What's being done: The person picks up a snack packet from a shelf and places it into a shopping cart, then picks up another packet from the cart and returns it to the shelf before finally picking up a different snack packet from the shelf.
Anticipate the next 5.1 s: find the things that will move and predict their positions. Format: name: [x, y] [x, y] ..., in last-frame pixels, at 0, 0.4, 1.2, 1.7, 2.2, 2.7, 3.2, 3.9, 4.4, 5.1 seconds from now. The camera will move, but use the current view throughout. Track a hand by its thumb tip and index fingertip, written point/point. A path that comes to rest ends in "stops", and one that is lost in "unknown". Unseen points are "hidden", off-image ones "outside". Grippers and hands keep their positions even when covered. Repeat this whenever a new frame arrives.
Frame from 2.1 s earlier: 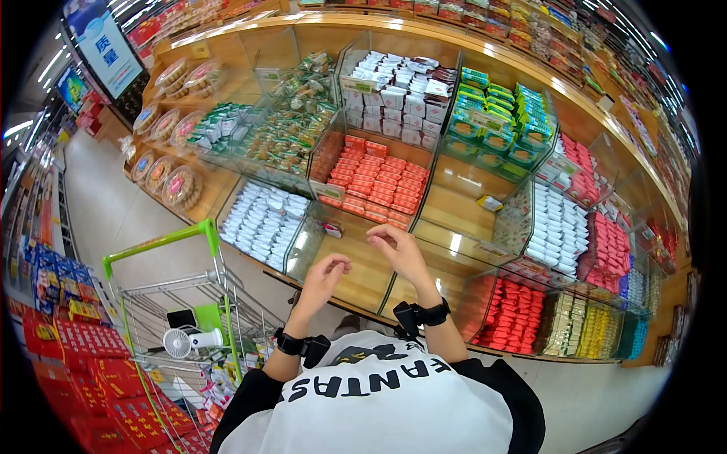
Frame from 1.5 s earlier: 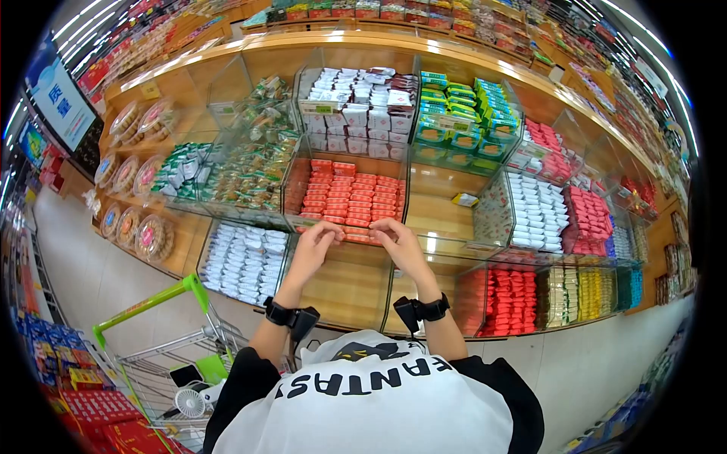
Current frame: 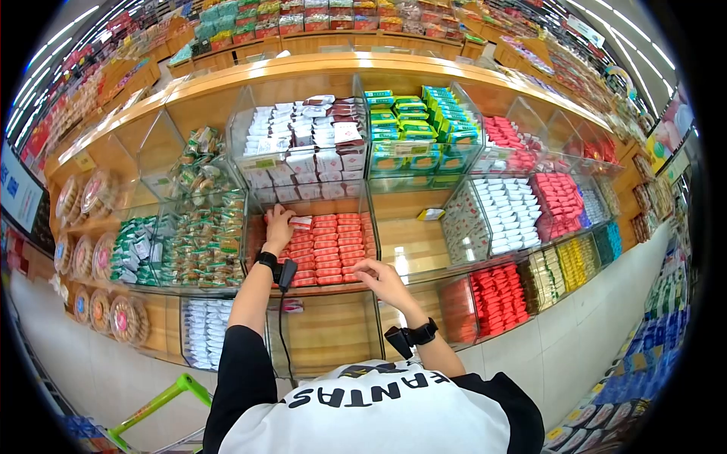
red snack packets (pair): [298, 221] [298, 222] [297, 221] [293, 216] [355, 245] [360, 282] [344, 304] [347, 325] [324, 373] [321, 420]
left hand: [290, 224]/[293, 214] [290, 229]/[293, 216] [293, 228]/[298, 215] [296, 222]/[297, 212] [347, 253]/[345, 237] [347, 302]/[348, 276] [341, 299]/[334, 283] [347, 337]/[328, 310] [322, 372]/[306, 355] [321, 421]/[307, 414]
right hand: [360, 271]/[356, 267] [356, 272]/[352, 268] [355, 273]/[352, 269] [356, 273]/[352, 269] [363, 265]/[370, 239] [372, 269]/[373, 251] [351, 301]/[347, 278] [350, 328]/[347, 301] [337, 368]/[321, 343] unknown

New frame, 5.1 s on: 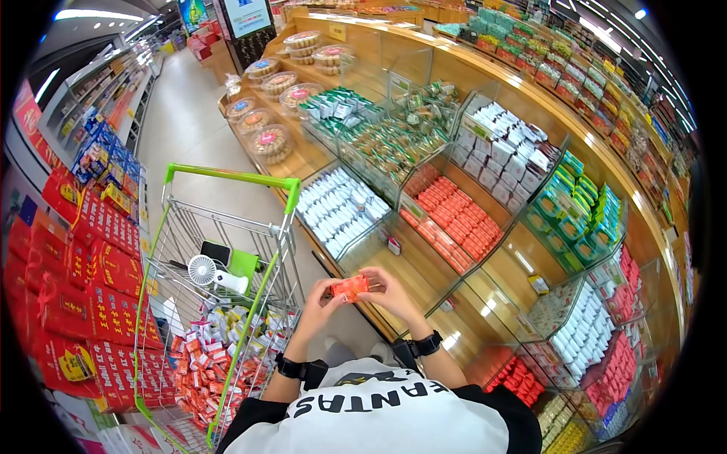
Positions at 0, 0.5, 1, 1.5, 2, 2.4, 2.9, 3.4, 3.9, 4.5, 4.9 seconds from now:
red snack packets (pair): [350, 287] [311, 288] [238, 304] [192, 349] [178, 378] [185, 390] [180, 400] [188, 395] [179, 396] hidden hidden
left hand: [342, 294]/[342, 280] [304, 295]/[303, 282] [236, 311]/[232, 299] [192, 356]/[186, 347] [177, 388]/[169, 388] [189, 400]/[191, 401] [184, 406]/[185, 409] [194, 404]/[194, 404] [187, 404]/[186, 403] [195, 394]/[194, 388] [182, 370]/[183, 365]

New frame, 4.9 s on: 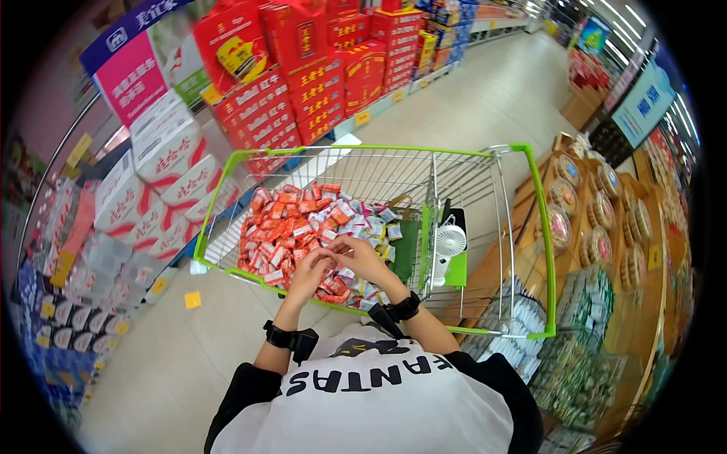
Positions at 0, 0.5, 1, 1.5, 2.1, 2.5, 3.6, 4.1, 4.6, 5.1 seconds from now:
left hand: [328, 257]/[334, 255] [363, 261]/[370, 261] [382, 292]/[388, 293] [409, 313]/[415, 315] [442, 360]/[445, 362] [454, 405]/[456, 407] outside outside outside outside
right hand: [334, 254]/[329, 246] [375, 261]/[375, 249] [393, 296]/[398, 279] [421, 321]/[431, 304] [450, 369]/[463, 354] [459, 409]/[473, 398] outside outside outside outside

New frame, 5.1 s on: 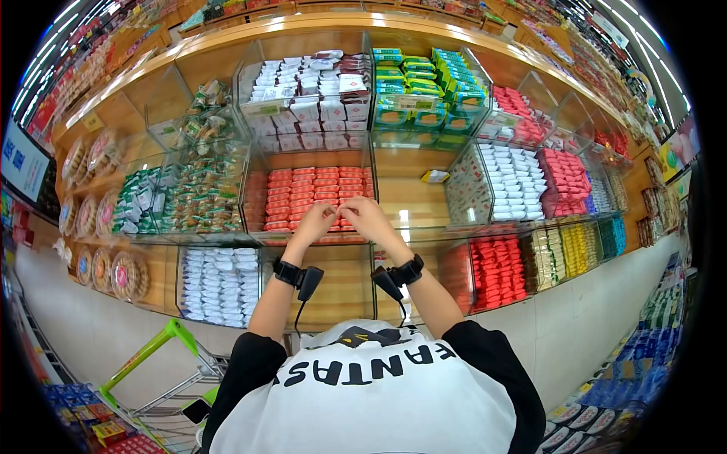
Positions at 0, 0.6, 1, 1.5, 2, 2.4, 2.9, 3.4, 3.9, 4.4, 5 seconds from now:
left hand: [335, 213]/[335, 211] [326, 219]/[321, 219] [331, 220]/[321, 219] [330, 217]/[324, 216] stops
right hand: [345, 207]/[341, 209] [341, 222]/[344, 221] [343, 224]/[345, 220] [345, 224]/[345, 222] [342, 228]/[344, 226] [345, 230]/[347, 228] [344, 227]/[347, 226] [345, 230]/[346, 230] [345, 229]/[348, 226] [344, 227]/[345, 225] [343, 227]/[343, 223]

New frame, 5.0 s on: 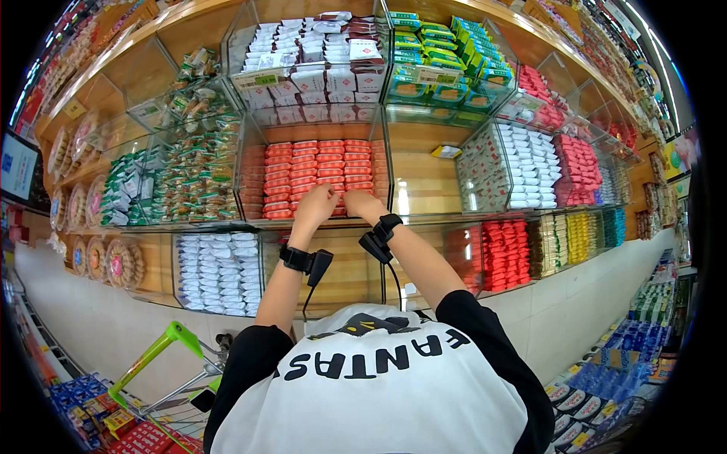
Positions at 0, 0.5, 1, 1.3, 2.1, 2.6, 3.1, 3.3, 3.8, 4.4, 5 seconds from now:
red snack packets (small stack): hidden hidden hidden [345, 203] [347, 197] [351, 210] [367, 250] [368, 265] [340, 264] [337, 310] [319, 386]
left hand: [336, 193]/[331, 191] [334, 192]/[329, 190] [343, 206]/[342, 208] [343, 206]/[337, 209] [338, 194]/[333, 198] [345, 218]/[344, 174] [369, 262]/[358, 229] [367, 271]/[363, 245] [332, 263]/[335, 248] [340, 320]/[327, 293] [327, 395]/[305, 382]
right hand: [349, 208]/[349, 203] [354, 204]/[356, 202] [355, 204]/[356, 201] [356, 203]/[355, 200] [364, 200]/[363, 198] [375, 213]/[374, 210] [385, 247]/[386, 245] [384, 252]/[384, 247] [359, 280]/[355, 245] [357, 324]/[339, 301] [337, 390]/[310, 381]

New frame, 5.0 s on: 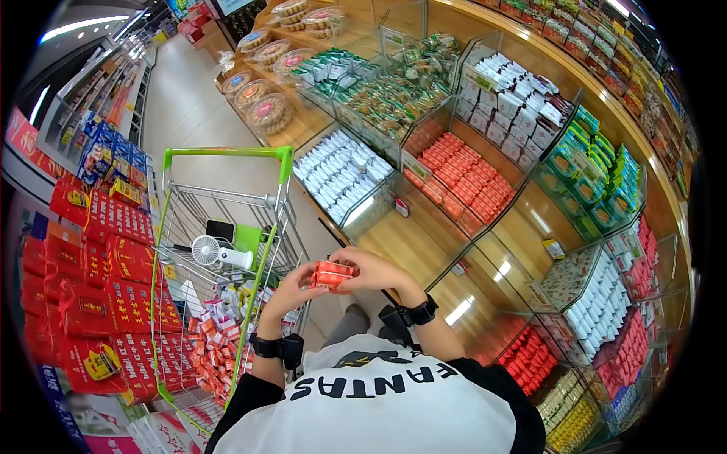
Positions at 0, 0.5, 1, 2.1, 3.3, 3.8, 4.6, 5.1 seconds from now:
red snack packets (small stack): [332, 275] [304, 267] [240, 275] [191, 355] [195, 388] [212, 380] hidden hidden
left hand: [326, 288]/[323, 267] [303, 281]/[297, 257] [244, 289]/[233, 268] [198, 362]/[189, 360] [196, 394]/[198, 396] [216, 391]/[218, 392] [204, 411]/[203, 411] [216, 398]/[216, 394]
right hand: [341, 286]/[333, 262] [313, 277]/[306, 253] [250, 282]/[236, 263] [195, 356]/[180, 349] [189, 381]/[193, 372] [206, 375]/[208, 367] [194, 378]/[187, 377] [209, 370]/[206, 373]

